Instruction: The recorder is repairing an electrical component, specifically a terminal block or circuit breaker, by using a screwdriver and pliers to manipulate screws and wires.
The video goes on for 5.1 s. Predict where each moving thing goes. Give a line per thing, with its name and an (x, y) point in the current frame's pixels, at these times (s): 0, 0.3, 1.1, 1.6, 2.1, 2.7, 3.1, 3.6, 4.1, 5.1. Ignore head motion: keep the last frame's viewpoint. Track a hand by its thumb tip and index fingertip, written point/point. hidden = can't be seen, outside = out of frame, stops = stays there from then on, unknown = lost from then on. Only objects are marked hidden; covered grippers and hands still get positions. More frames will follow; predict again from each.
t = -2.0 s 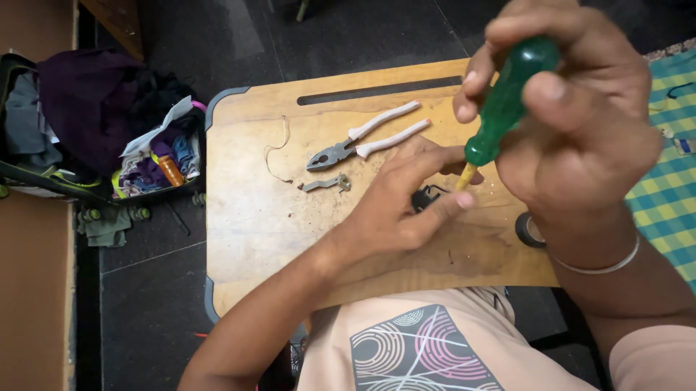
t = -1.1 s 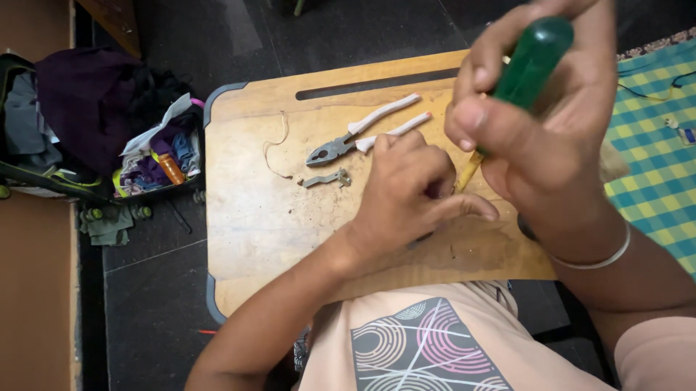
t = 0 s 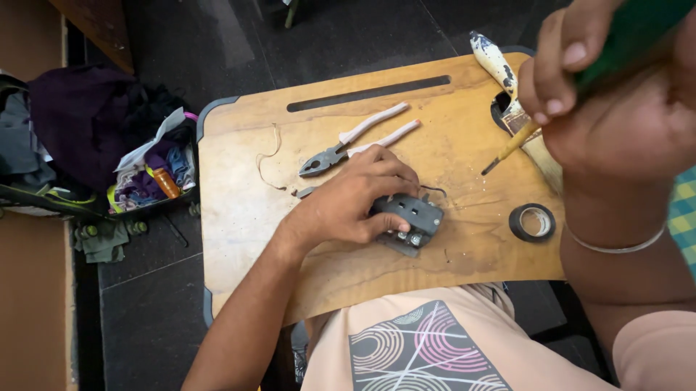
green-handled screwdriver: (576, 91) (570, 130) (450, 225) (447, 229) (448, 231) (468, 221) (478, 231) (474, 231) (480, 231) (492, 231)
dark slotted terminal block cover: (410, 211) (410, 211) (410, 211) (410, 211) (410, 211) (410, 211) (410, 211) (410, 211) (400, 214) (373, 128)
left hand: (404, 235)/(414, 199) (397, 236)/(407, 202) (391, 239)/(401, 204) (394, 241)/(403, 204) (394, 242)/(404, 203) (396, 238)/(406, 200) (400, 235)/(410, 197) (397, 239)/(406, 203) (398, 239)/(406, 202) (333, 127)/(375, 130)
right hand: outside/(585, 73) (662, 53)/(591, 74) (445, 242)/(428, 223) (438, 240)/(432, 226) (445, 241)/(434, 226) (441, 239)/(425, 221) (441, 230)/(428, 217) (437, 236)/(423, 223) (441, 233)/(428, 225) (459, 195)/(452, 196)

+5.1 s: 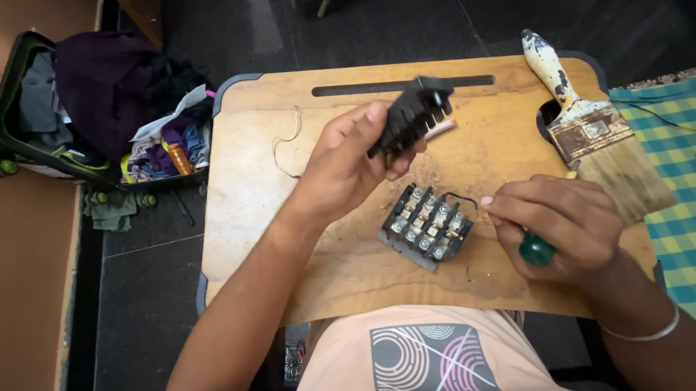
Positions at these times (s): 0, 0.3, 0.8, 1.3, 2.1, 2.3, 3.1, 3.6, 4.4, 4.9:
green-handled screwdriver: (537, 247) (528, 247) (565, 157) (496, 104) (487, 104) (485, 106) (470, 90) (465, 72) stops
dark slotted terminal block cover: (411, 117) (391, 98) (406, 105) (406, 105) (401, 100) (399, 100) (391, 94) (384, 92) stops
left hand: (370, 108)/(414, 119) (346, 90)/(397, 104) (362, 100)/(396, 105) (356, 95)/(360, 119) (353, 92)/(359, 100) (352, 91)/(352, 113) (343, 88)/(349, 114) (343, 84)/(356, 107) (343, 83)/(353, 108) (341, 83)/(350, 111)
right hand: (501, 202)/(494, 201) (493, 204)/(485, 205) (490, 141)/(504, 102) (422, 117)/(432, 72) (416, 111)/(427, 70) (414, 113)/(426, 71) (407, 102)/(415, 65) (400, 88)/(405, 59) stops

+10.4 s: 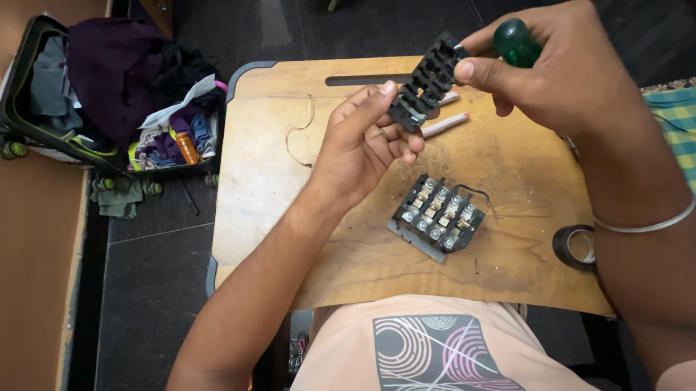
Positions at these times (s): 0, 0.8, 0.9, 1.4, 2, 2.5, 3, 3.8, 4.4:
green-handled screwdriver: (522, 52) (531, 43) (531, 46) (540, 48) (554, 39) (548, 42) (547, 43) (546, 43) (605, 71)
dark slotted terminal block cover: (427, 84) (435, 69) (434, 74) (440, 89) (443, 68) (442, 72) (441, 75) (440, 76) (390, 59)
left hand: (382, 87)/(409, 99) (382, 86)/(414, 95) (384, 90)/(409, 84) (389, 94)/(402, 78) (389, 95)/(408, 74) (386, 96)/(405, 73) (385, 98)/(405, 76) (382, 98)/(403, 78) (368, 88)/(362, 47)
right hand: (459, 67)/(467, 51) (460, 62)/(469, 39) (460, 66)/(466, 36) (470, 70)/(472, 43) (478, 69)/(489, 39) (474, 70)/(488, 43) (473, 70)/(489, 43) (473, 71)/(487, 45) (588, 27)/(595, 57)

